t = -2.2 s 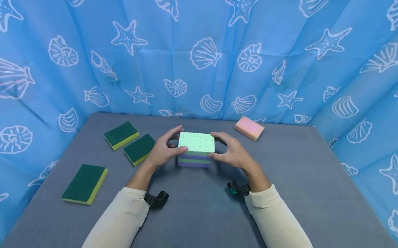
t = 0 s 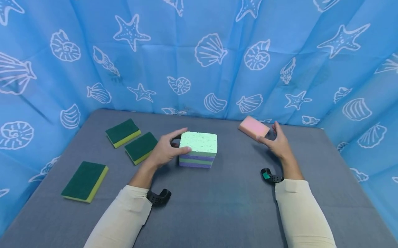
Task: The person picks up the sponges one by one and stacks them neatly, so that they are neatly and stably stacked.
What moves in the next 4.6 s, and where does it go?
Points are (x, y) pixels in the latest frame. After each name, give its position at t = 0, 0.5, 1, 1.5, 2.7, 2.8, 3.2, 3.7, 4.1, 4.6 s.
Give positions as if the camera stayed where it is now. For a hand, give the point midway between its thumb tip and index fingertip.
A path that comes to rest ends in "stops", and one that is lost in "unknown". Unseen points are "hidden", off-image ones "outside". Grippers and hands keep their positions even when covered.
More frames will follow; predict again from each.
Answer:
pink sponge: (254, 128) (254, 128) (256, 129) (259, 125) (244, 119) (241, 119) (224, 122) (208, 124) (202, 131) (199, 135)
right hand: (272, 128) (265, 133) (269, 133) (273, 129) (262, 125) (259, 126) (243, 128) (228, 128) (219, 133) (217, 136)

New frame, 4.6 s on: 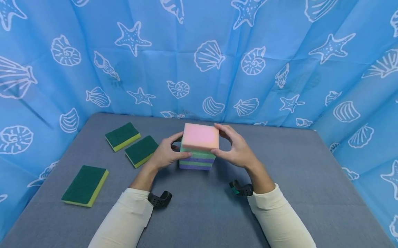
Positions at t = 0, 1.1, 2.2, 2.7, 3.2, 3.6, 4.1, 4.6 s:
left hand: (192, 142) (192, 141) (192, 141) (168, 135) (131, 147) (101, 161) (79, 181) (82, 188)

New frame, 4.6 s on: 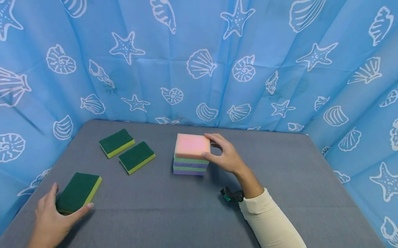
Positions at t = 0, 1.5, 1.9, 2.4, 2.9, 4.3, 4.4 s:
green and yellow sponge: (79, 193) (81, 178) (87, 175) (98, 166) (117, 152) (176, 131) (177, 132)
left hand: (74, 195) (69, 189) (73, 181) (84, 170) (102, 155) (162, 131) (164, 131)

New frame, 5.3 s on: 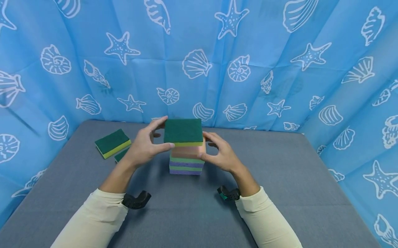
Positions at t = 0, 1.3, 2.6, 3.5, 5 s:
green and yellow sponge: (183, 132) (190, 139) stops
left hand: (175, 130) (182, 136) (182, 136) (168, 132) (121, 150)
right hand: (202, 143) (203, 142) (205, 127) (202, 136) (203, 136)

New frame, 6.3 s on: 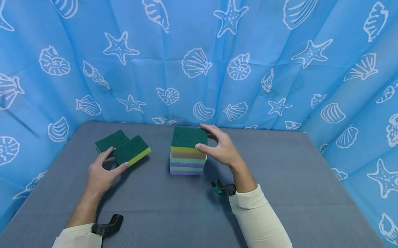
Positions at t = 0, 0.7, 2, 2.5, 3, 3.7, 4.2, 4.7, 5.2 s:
green and yellow sponge: (132, 152) (126, 144) (141, 131) (154, 128) (168, 128) (180, 129) (188, 131) stops
left hand: (123, 155) (116, 147) (132, 132) (144, 127) (158, 126) (170, 126) (178, 127) (181, 128) (182, 128)

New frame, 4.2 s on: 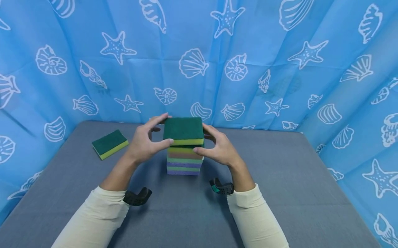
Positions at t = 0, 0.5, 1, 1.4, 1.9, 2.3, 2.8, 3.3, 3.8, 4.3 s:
left hand: (175, 127) (178, 128) (178, 127) (178, 128) (178, 128) (178, 127) (174, 127) (143, 118) (106, 118) (103, 131)
right hand: (200, 136) (201, 133) (200, 134) (202, 131) (209, 121) (204, 125) (203, 127) stops

